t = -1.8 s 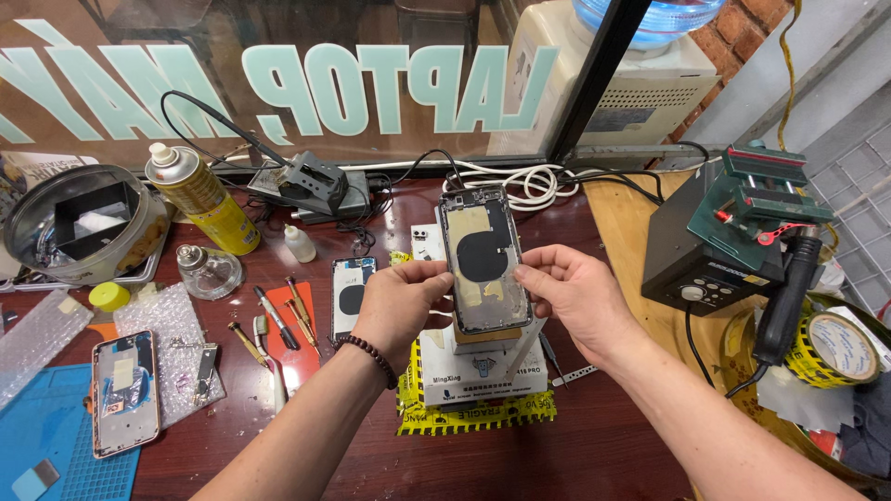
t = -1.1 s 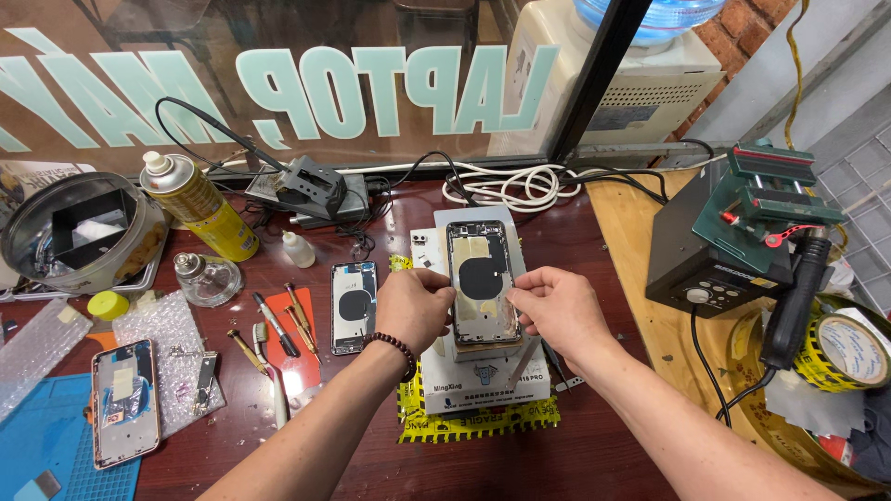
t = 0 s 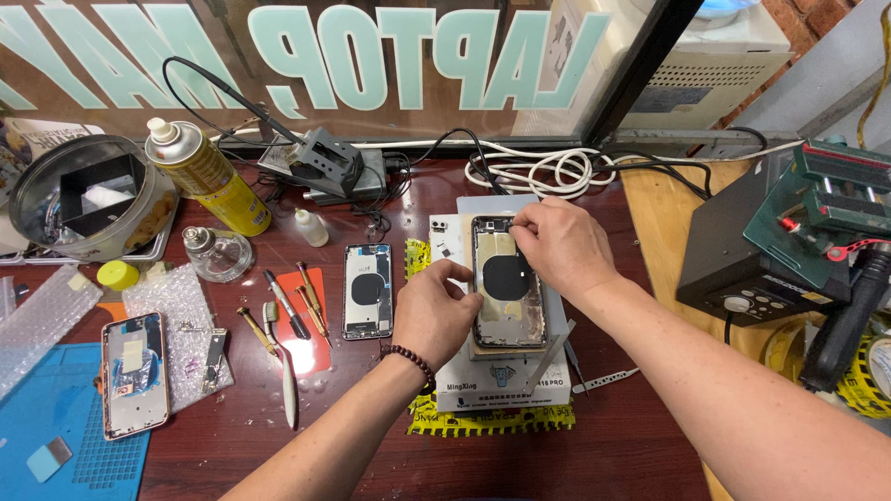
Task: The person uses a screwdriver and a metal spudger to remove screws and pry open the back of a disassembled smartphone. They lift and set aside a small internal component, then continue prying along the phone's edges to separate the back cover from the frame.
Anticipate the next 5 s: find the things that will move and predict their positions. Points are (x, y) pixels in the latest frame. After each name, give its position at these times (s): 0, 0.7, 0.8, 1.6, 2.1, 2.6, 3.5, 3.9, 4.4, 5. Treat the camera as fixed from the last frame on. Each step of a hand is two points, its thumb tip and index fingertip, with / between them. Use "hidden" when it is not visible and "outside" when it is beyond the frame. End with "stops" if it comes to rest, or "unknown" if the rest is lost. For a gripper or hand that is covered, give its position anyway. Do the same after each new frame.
phone back housing with black charging coil: (505, 281) (507, 282) (506, 283) (507, 283) (508, 283) (506, 283) (507, 275) (506, 247) (516, 213) (496, 248)
left hand: (476, 297)/(467, 280) (478, 297)/(469, 282) (478, 297)/(469, 282) (477, 297)/(468, 282) (478, 298)/(469, 283) (477, 297)/(469, 282) (470, 282)/(465, 270) (472, 248)/(471, 248) (510, 213)/(483, 183) (523, 292)/(455, 204)
right hand: (516, 231)/(520, 230) (522, 225)/(527, 222) (524, 224)/(528, 221) (523, 224)/(527, 221) (518, 234)/(525, 226) (518, 235)/(519, 228) (533, 236)/(532, 219) (532, 217)/(527, 218) (566, 200)/(567, 199) (545, 233)/(551, 217)

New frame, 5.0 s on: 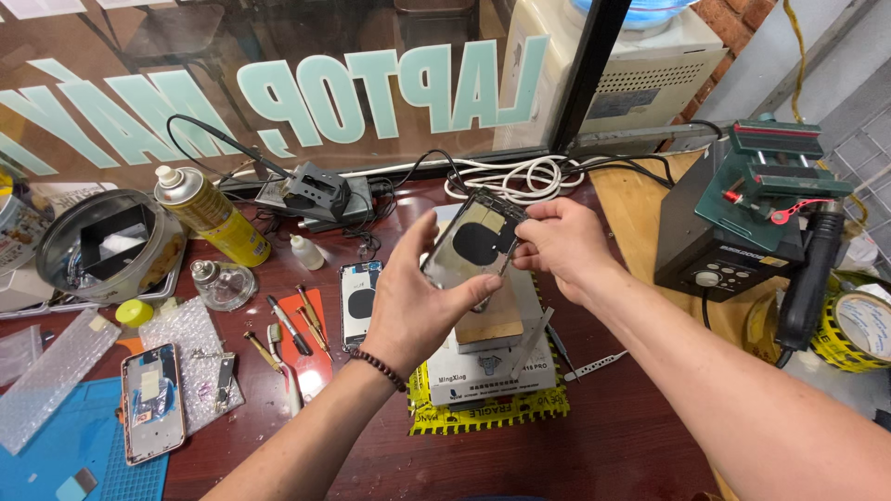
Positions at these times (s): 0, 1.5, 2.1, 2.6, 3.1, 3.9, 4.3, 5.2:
phone back housing with black charging coil: (475, 246) (483, 274) (483, 274) (478, 272) (478, 251) (455, 238) (448, 227) (453, 223)
orange-handled precision screwdriver: (315, 331) (308, 318) (452, 266) (517, 251) (519, 233) (521, 205) (496, 204) (484, 204)
left hand: (498, 280)/(431, 209) (322, 333)/(304, 339) (456, 285)/(450, 284) (464, 307)/(445, 290) (494, 311)/(448, 247) (482, 258)/(416, 166) (477, 244)/(412, 152) (478, 236)/(416, 148)
right hand: (522, 231)/(527, 217) (537, 217)/(537, 211) (470, 250)/(470, 250) (501, 265)/(515, 262) (505, 249)/(507, 256) (526, 189)/(524, 188) (497, 206)/(491, 174) (490, 210)/(480, 184)

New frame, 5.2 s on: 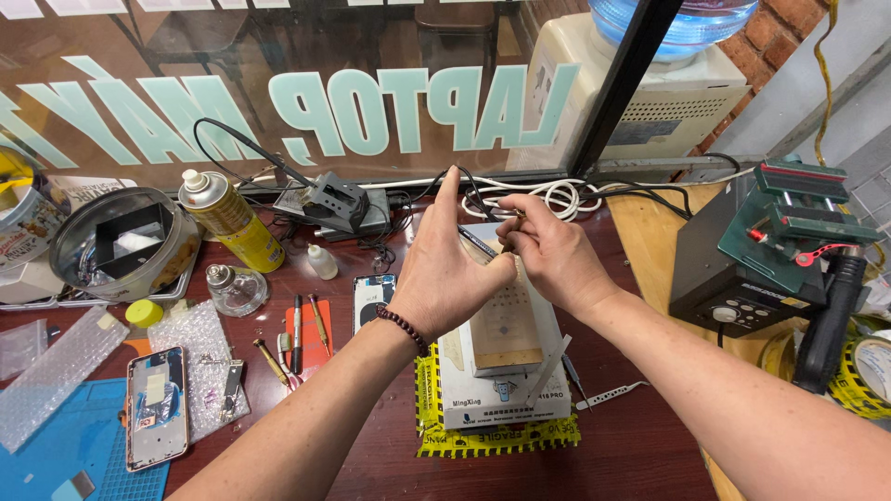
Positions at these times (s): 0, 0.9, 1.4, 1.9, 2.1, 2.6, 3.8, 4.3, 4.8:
phone back housing with black charging coil: (477, 245) (481, 243) (474, 245) (486, 274) (485, 285) (491, 280) (491, 280) (491, 280) (486, 287)
orange-handled precision screwdriver: (507, 227) (498, 228) (521, 229) (589, 264) (582, 260) (383, 250) (116, 411) stops
brass precision screwdriver: (271, 362) (271, 362) (271, 362) (271, 362) (271, 362) (271, 362) (296, 375) (309, 263) (563, 242)
left hand: (502, 260)/(443, 168) (506, 262)/(447, 171) (502, 263)/(449, 181) (519, 329)/(481, 275) (518, 344)/(478, 291) (395, 256)/(402, 253) (292, 339)/(277, 354) (321, 270)/(312, 265) (509, 346)/(454, 283)
right hand: (511, 232)/(503, 205) (506, 244)/(492, 222) (518, 231)/(524, 219) (590, 258)/(592, 263) (581, 249)/(581, 255) (406, 268)/(410, 266) (397, 284)/(394, 285) (369, 289)/(365, 269) (551, 238)/(548, 231)

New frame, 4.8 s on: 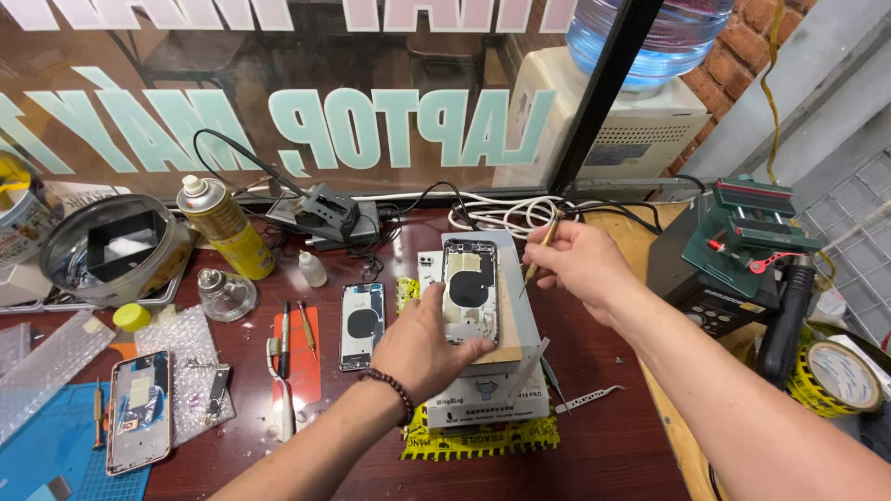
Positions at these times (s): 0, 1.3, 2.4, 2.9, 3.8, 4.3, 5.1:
phone back housing with black charging coil: (471, 291) (475, 264) (486, 250) (483, 268) (468, 287) stops
brass precision screwdriver: (542, 248) (507, 280) (550, 235) (516, 236) (503, 257) (498, 259) (493, 259)
left hand: (492, 346)/(440, 287) (493, 280)/(437, 232) (513, 261)/(465, 215) (516, 274)/(462, 236) (489, 313)/(428, 221) (491, 310)/(435, 215) (492, 305)/(437, 214)
right hand: (532, 246)/(529, 240) (493, 277)/(484, 269) (536, 243)/(536, 234) (511, 242)/(523, 203) (506, 257)/(500, 235) (503, 258)/(497, 235) (495, 258)/(487, 236)

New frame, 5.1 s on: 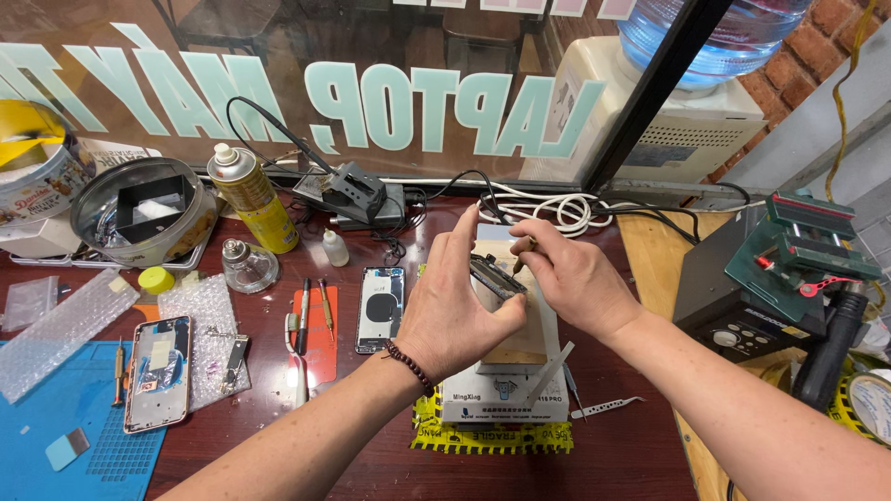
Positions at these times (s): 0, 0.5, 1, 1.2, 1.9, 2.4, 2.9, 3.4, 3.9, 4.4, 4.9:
phone back housing with black charging coil: (496, 277) (493, 276) (494, 273) (495, 277) (497, 278) (494, 280) (500, 309) (500, 319) (517, 301) stops
brass precision screwdriver: (523, 256) (505, 254) (494, 244) (505, 249) (516, 252) (532, 252) (565, 261) (549, 268) (552, 250) (533, 252) (513, 253)
left hand: (518, 303)/(469, 204) (516, 297)/(471, 202) (522, 298)/(470, 199) (521, 297)/(471, 201) (519, 299)/(472, 201) (517, 302)/(472, 207) (531, 373)/(487, 309) (525, 388)/(493, 337) (534, 366)/(514, 320) (486, 267)/(474, 255) (466, 262)/(464, 263)
right hand: (523, 254)/(517, 230) (509, 257)/(504, 243) (512, 262)/(498, 246) (509, 257)/(500, 248) (512, 255)/(515, 246) (529, 248)/(521, 238) (584, 251)/(579, 244) (573, 267)/(572, 259) (570, 246)/(571, 240) (555, 238)/(552, 234) (534, 237)/(531, 233)

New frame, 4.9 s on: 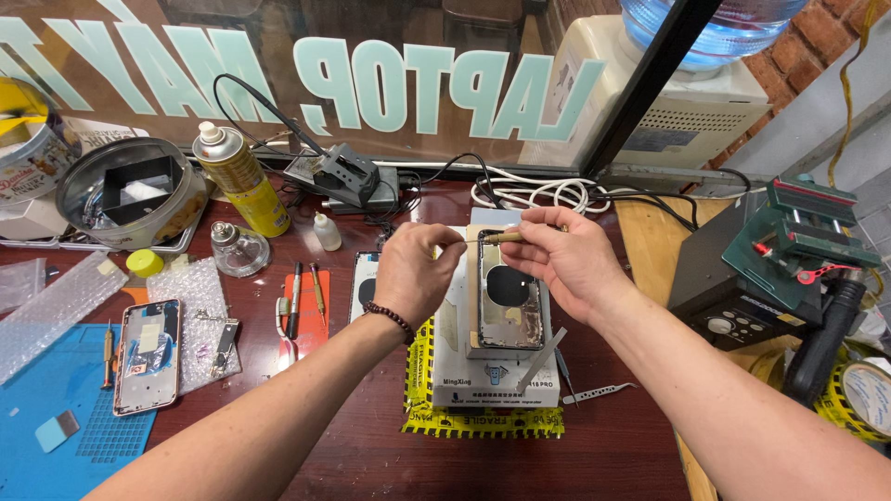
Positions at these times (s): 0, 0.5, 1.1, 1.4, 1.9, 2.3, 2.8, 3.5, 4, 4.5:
brass precision screwdriver: (507, 238) (584, 258) (586, 270) (592, 273) (584, 276) (564, 287) (567, 288) (570, 292) (578, 291) (569, 288)
tiny metal phone component: hidden hidden hidden hidden hidden hidden hidden hidden (482, 219) (421, 279)
left hand: (460, 247)/(457, 248) (447, 310)/(448, 304) (444, 311)/(449, 299) (443, 312)/(445, 298) (450, 254)/(445, 248) (509, 249)/(488, 241) (499, 246)/(484, 245) (492, 234)/(483, 239) (470, 223)/(466, 237) (416, 281)/(417, 292)
right hand: (528, 223)/(526, 218) (608, 250)/(606, 244) (610, 264)/(606, 257) (618, 269)/(612, 261) (609, 261)/(602, 243) (588, 271)/(575, 252) (595, 273)/(579, 260) (598, 276)/(581, 263) (605, 280)/(591, 267) (594, 274)/(580, 263)

